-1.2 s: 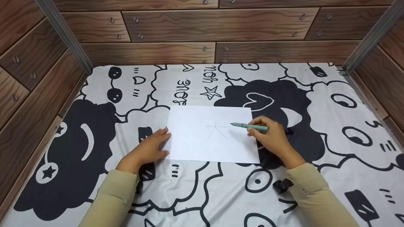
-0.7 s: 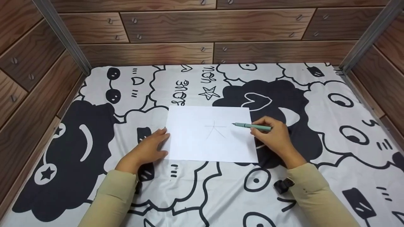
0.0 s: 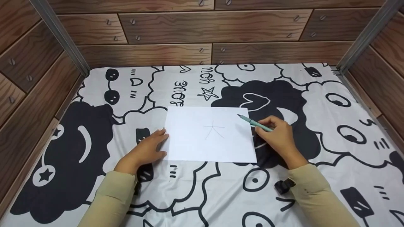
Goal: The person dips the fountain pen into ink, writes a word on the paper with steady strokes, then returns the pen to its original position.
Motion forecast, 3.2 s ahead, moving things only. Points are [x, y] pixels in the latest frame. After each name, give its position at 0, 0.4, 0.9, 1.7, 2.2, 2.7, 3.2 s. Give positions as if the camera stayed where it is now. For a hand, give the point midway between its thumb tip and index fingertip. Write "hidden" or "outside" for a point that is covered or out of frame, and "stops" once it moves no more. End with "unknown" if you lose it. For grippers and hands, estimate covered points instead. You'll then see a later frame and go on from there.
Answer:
teal fountain pen: [255, 123] [257, 122] [265, 120] [279, 119] [286, 121] [285, 129] [282, 131]
right hand: [262, 129] [264, 127] [269, 123] [284, 123] [291, 127] [292, 133] [289, 137]

